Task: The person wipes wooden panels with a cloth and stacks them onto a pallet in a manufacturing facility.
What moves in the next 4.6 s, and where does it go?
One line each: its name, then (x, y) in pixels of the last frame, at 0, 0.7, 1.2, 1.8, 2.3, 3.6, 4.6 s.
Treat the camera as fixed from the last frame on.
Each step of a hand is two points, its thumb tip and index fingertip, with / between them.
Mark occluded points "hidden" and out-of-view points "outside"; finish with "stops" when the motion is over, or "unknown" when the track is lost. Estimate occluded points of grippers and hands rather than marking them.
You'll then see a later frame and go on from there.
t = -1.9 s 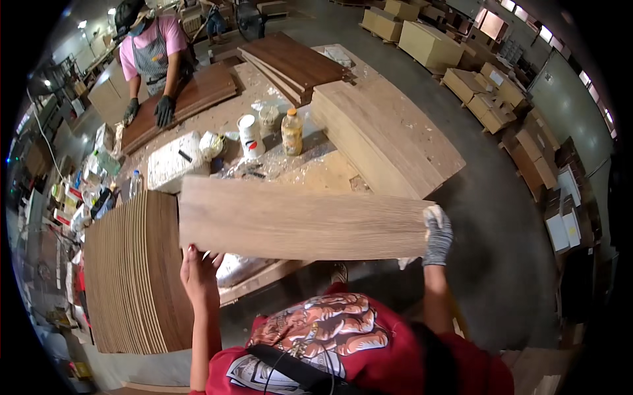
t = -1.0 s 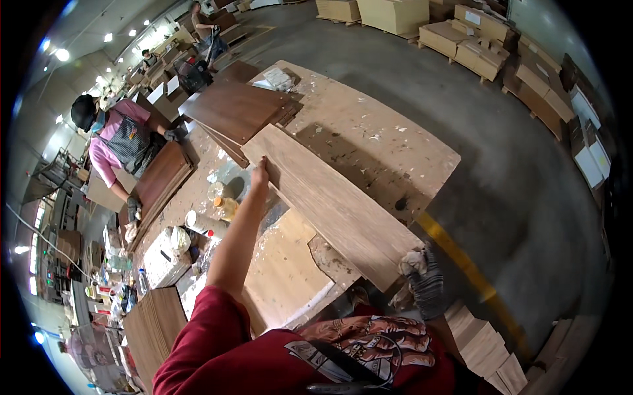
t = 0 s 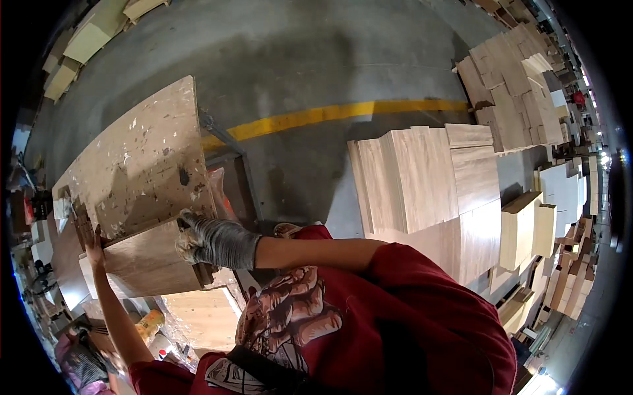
light wood-grain panel: (148, 261) (137, 355) stops
stained white cloth: (187, 242) (187, 276) (210, 371) (237, 385) (148, 357) (116, 296) (121, 331)
plastic bottle with orange cap: (149, 325) (149, 325) (149, 325) (149, 325) (150, 330) (115, 300) (140, 319)
left hand: (97, 230)/(98, 225) outside outside outside outside outside outside
right hand: (188, 248)/(181, 223) (196, 273)/(176, 249) (207, 372)/(196, 366) (247, 380)/(232, 387) (142, 361)/(132, 355) (99, 308)/(100, 309) (120, 334)/(113, 331)

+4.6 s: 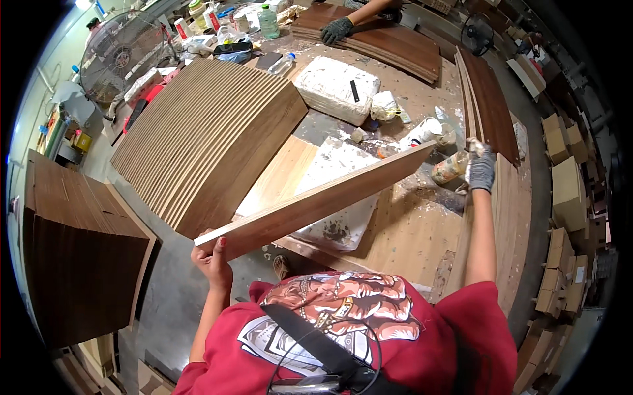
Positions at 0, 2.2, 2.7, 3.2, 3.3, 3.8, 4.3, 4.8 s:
light wood-grain panel: (321, 200) (319, 190) (338, 219) (329, 221) (328, 221) (317, 225) (421, 260) (485, 292)
stained white cloth: (473, 153) (406, 171) (462, 201) (324, 212) (389, 196) (426, 226) (443, 345) (451, 371)
left hand: (221, 237)/(218, 233) (207, 172)/(212, 171) (236, 249)/(238, 246) (243, 240)/(248, 234) (240, 242)/(246, 234) (215, 230)/(201, 209) (320, 182)/(329, 194) (477, 202)/(475, 209)
right hand: (474, 151)/(479, 146) (397, 173)/(393, 163) (477, 186)/(465, 181) (333, 228)/(329, 209) (383, 206)/(385, 191) (420, 220)/(422, 223) (472, 330)/(473, 326) (466, 361)/(471, 359)

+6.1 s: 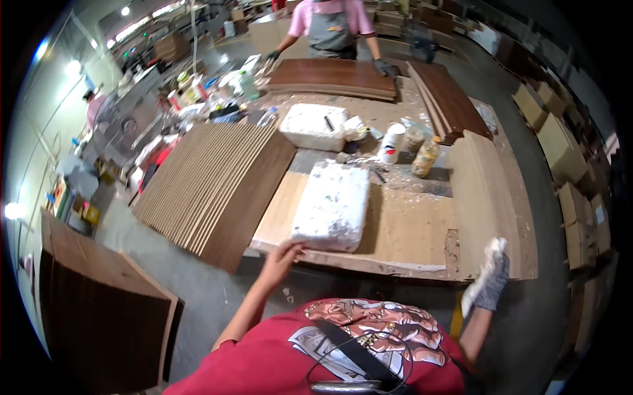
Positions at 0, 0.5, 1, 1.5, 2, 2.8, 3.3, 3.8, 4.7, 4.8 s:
light wood-grain panel: (255, 200) (255, 200) (253, 194) (256, 190) (260, 196) (261, 188) (317, 213) (318, 217) (335, 213) (323, 217)
stained white cloth: (488, 265) (332, 208) (337, 208) (331, 213) (328, 207) (393, 175) (341, 185) (363, 187) (294, 201) (345, 199)
left hand: (299, 248)/(303, 241) (226, 253)/(211, 229) (230, 258)/(211, 233) (228, 260)/(211, 238) (228, 257)/(225, 257) (178, 230)/(178, 232) (233, 214)/(230, 215) (213, 214)/(214, 206) (210, 214)/(222, 220) (210, 217)/(223, 218)
right hand: (494, 253)/(492, 245) (333, 212)/(333, 199) (337, 218)/(333, 199) (328, 223)/(326, 207) (328, 218)/(318, 209) (403, 161)/(402, 152) (339, 193)/(334, 179) (354, 199)/(350, 179) (281, 210)/(284, 197) (339, 198)/(341, 186)

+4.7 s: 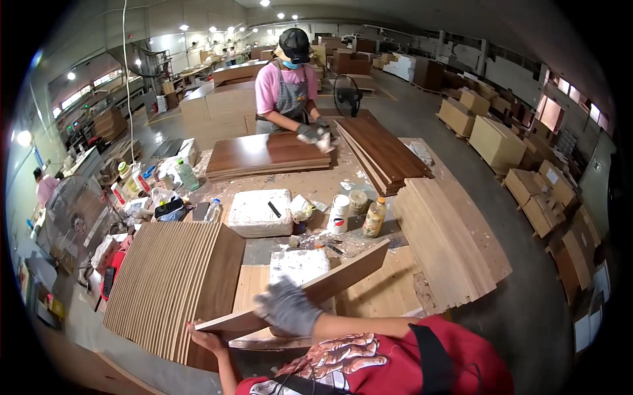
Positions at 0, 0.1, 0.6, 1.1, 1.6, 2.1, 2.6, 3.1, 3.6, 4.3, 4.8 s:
light wood-grain panel: (307, 294) (296, 301) (303, 297) (303, 313) (306, 303) (303, 307) (309, 304) (296, 313) (306, 319) (456, 264) (456, 251)
stained white cloth: (269, 299) (317, 287) (397, 265) (404, 267) (397, 282) (322, 279) (403, 255) (260, 250) (251, 254) (251, 254) hidden
left hand: (189, 322)/(202, 326) (188, 324)/(202, 323) (190, 321)/(205, 323) (197, 337)/(207, 329) (203, 336)/(198, 316) (218, 338)/(221, 331) (233, 336)/(237, 330) (240, 342)/(248, 340) (238, 332)/(246, 331) (428, 243)/(422, 227) (430, 225)/(419, 221)
right hand: (260, 312)/(259, 298) (312, 288)/(310, 276) (403, 245)/(398, 243) (412, 248)/(404, 246) (410, 262)/(401, 260) (321, 284)/(317, 271) (398, 245)/(399, 238) (268, 254)/(267, 234) (353, 290)/(363, 292) (487, 297)/(490, 291) (482, 278)/(488, 267)

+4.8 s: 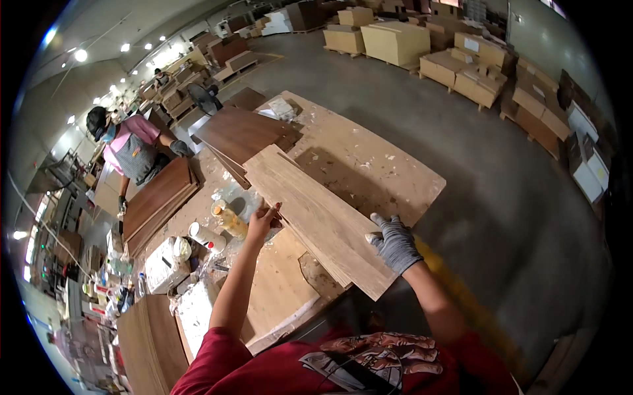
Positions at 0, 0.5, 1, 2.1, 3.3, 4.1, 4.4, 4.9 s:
light wood-grain panel: (321, 217) (306, 213) (318, 216) hidden hidden hidden hidden hidden
bundle of light wood-grain panels: hidden hidden (315, 218) (338, 228) (371, 267) (501, 326) (514, 320) (547, 285)
left hand: (277, 205)/(273, 202) (248, 150)/(235, 146) (270, 144)/(278, 147) (252, 173)/(270, 184) (290, 177)/(303, 184) (497, 243)/(493, 254) (523, 248)/(517, 259) (566, 228)/(561, 236)
right hand: (372, 236)/(376, 216) (367, 258)/(396, 242) (347, 285)/(347, 267) (426, 253)/(417, 255) (474, 302)/(462, 295) (514, 386)/(506, 380) (506, 389)/(500, 385) (524, 359)/(520, 356)

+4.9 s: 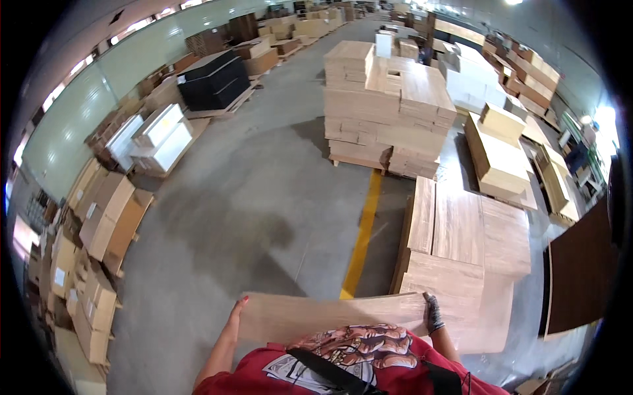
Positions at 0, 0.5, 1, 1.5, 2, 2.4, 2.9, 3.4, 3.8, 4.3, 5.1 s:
bundle of light wood-grain panels: (334, 316) (365, 234) (367, 175) (380, 128) (400, 111) (402, 110) (404, 105) (402, 123) (397, 103) (386, 95) (379, 80)
left hand: (245, 298)/(256, 298) (297, 194)/(303, 199) (310, 149)/(314, 157) (359, 90)/(361, 99) (386, 74)/(386, 83) (385, 76)/(385, 85) (385, 74)/(385, 80) (380, 94)/(375, 102) (389, 96)/(391, 105) (381, 99)/(384, 108) (365, 91)/(368, 98)
right hand: (426, 295)/(417, 295) (449, 255)/(445, 252) (438, 189)/(430, 193) (436, 172)/(429, 175) (448, 156)/(444, 160) (454, 152)/(451, 157) (455, 141)/(452, 148) (450, 131)/(446, 139) (436, 130)/(432, 136) (408, 122)/(403, 127) (378, 103)/(375, 108)

